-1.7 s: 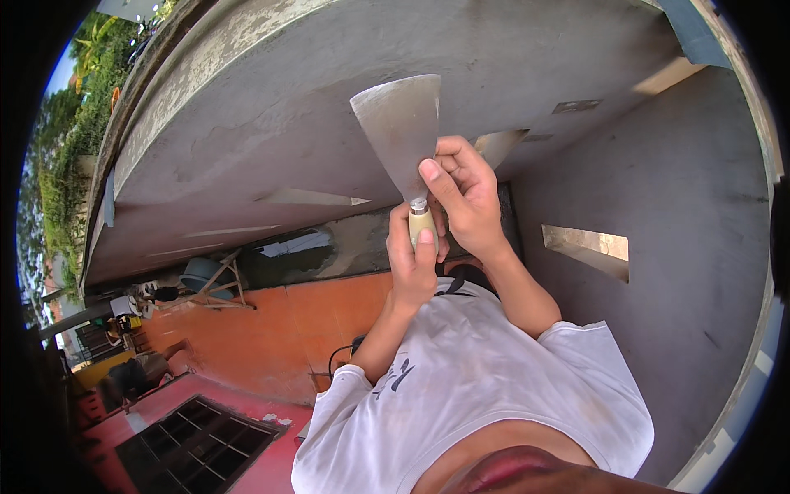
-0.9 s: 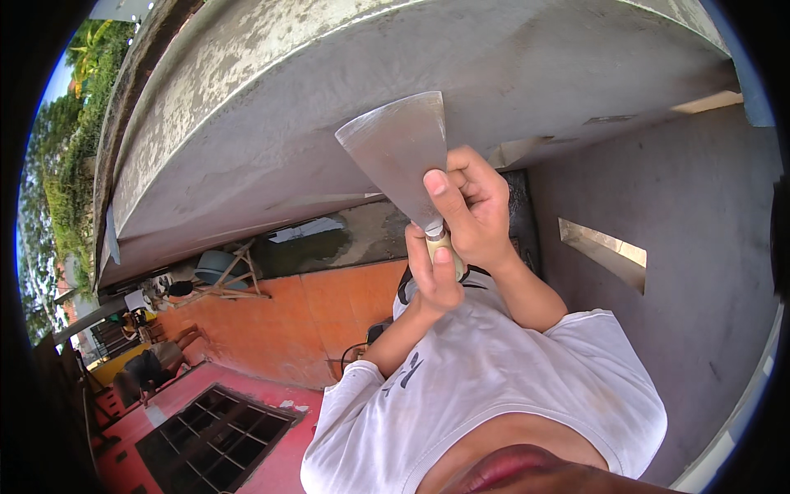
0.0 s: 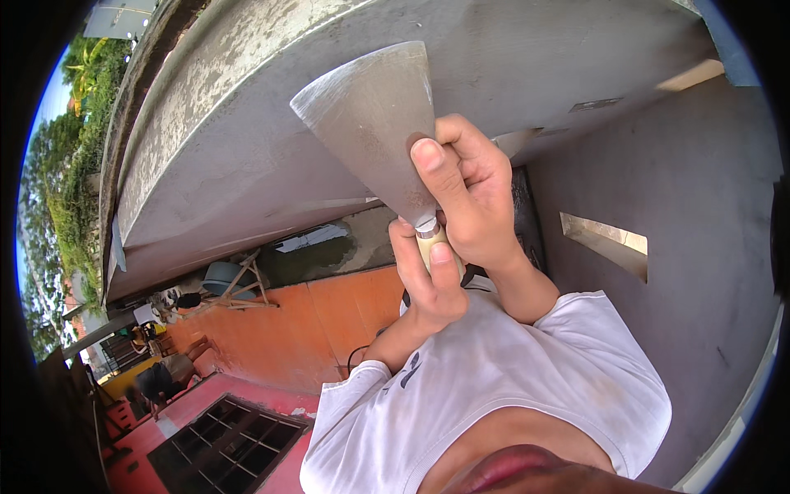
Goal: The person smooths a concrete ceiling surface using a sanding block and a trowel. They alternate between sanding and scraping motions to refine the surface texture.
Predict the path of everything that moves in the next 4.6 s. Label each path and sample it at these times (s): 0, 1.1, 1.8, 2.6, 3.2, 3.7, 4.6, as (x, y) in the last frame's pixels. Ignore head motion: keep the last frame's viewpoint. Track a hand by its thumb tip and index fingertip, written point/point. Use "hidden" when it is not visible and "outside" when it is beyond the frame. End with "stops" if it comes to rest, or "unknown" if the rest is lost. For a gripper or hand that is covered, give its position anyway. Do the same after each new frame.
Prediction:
metal putty knife with cream handle: (385, 142) (366, 178) (361, 187) (357, 169) (354, 118) (364, 130) (377, 111)
left hand: (429, 243)/(420, 207) (402, 266)/(387, 233) (397, 266)/(387, 246) (409, 290)/(385, 251) (389, 252)/(354, 213) (402, 259)/(365, 214) (412, 255)/(406, 219)
right hand: (416, 145)/(405, 162) (390, 179)/(393, 203) (389, 165)/(384, 205) (414, 135)/(383, 198) (417, 107)/(392, 172) (444, 105)/(388, 163) (460, 86)/(412, 157)

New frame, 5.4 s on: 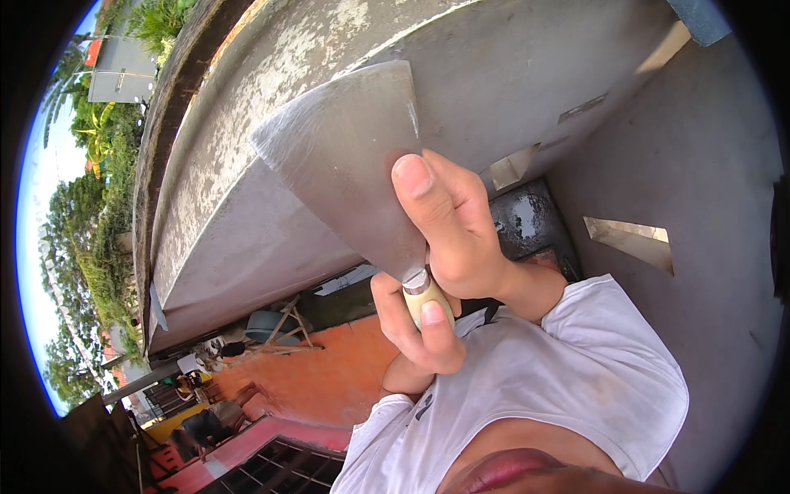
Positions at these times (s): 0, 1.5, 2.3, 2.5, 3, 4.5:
metal putty knife with cream handle: (363, 179) (415, 195) (367, 180) (381, 191) (404, 207) (396, 211)
left hand: (423, 298)/(415, 264) (466, 263)/(474, 219) (434, 264)/(442, 210) (437, 273)/(445, 219) (457, 276)/(455, 230) (443, 285)/(438, 236)
right hand: (411, 151)/(375, 211) (416, 195)/(423, 209) (371, 181)/(403, 205) (384, 188)/(407, 215) (406, 206)/(413, 227) (402, 204)/(408, 234)

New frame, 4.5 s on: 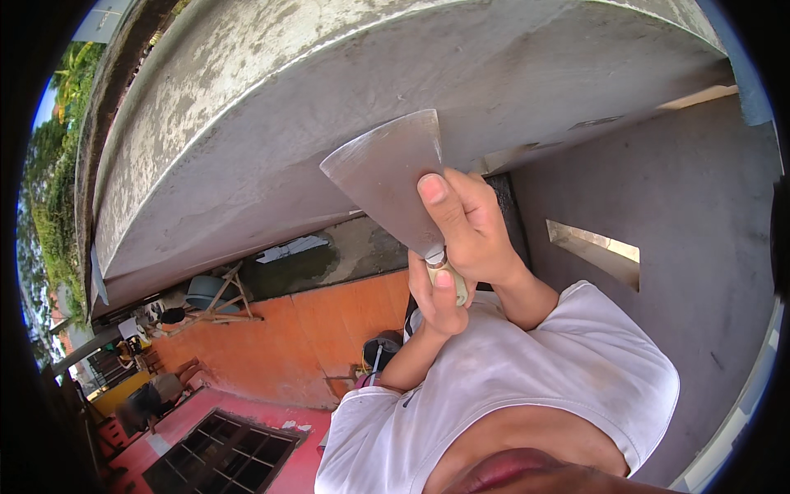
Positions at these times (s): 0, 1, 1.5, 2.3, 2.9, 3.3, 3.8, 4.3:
metal putty knife with cream handle: (399, 185) (381, 197) (386, 186) (381, 180) (376, 172) (378, 185) (375, 174) (387, 182)
left hand: (440, 276)/(429, 219) (434, 282)/(424, 227) (437, 283)/(418, 224) (438, 285)/(423, 228) (429, 283)/(402, 224) (427, 287)/(416, 228) (432, 288)/(423, 229) (441, 282)/(408, 223)
right hand: (424, 179)/(412, 214) (415, 188)/(410, 227) (428, 176)/(400, 217) (432, 173)/(400, 217) (431, 168)/(391, 211) (429, 179)/(393, 219) (430, 177)/(397, 220) (437, 172)/(404, 215)

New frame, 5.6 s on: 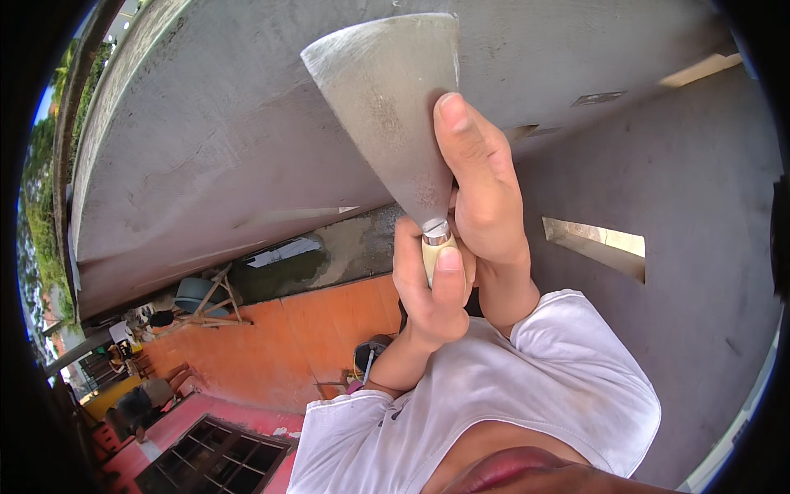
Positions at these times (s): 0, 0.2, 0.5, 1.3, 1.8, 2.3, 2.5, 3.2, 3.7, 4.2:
metal putty knife with cream handle: (401, 127) (407, 138) (391, 126) (376, 118) (391, 136) (387, 114) (403, 127) (405, 135) (378, 82) (392, 140)
left hand: (444, 243)/(447, 230) (449, 258)/(441, 217) (447, 257)/(431, 215) (429, 246)/(423, 200) (438, 258)/(425, 203) (442, 253)/(432, 204) (446, 246)/(443, 201) (444, 245)/(453, 212) (442, 227)/(458, 198) (436, 248)/(443, 202)
right hand: (461, 85)/(386, 129) (456, 110)/(396, 152) (454, 93)/(383, 141) (434, 76)/(383, 145) (442, 109)/(389, 159) (453, 92)/(381, 144) (456, 90)/(385, 129) (445, 106)/(392, 145) (436, 65)/(396, 135) (427, 113)/(401, 171)

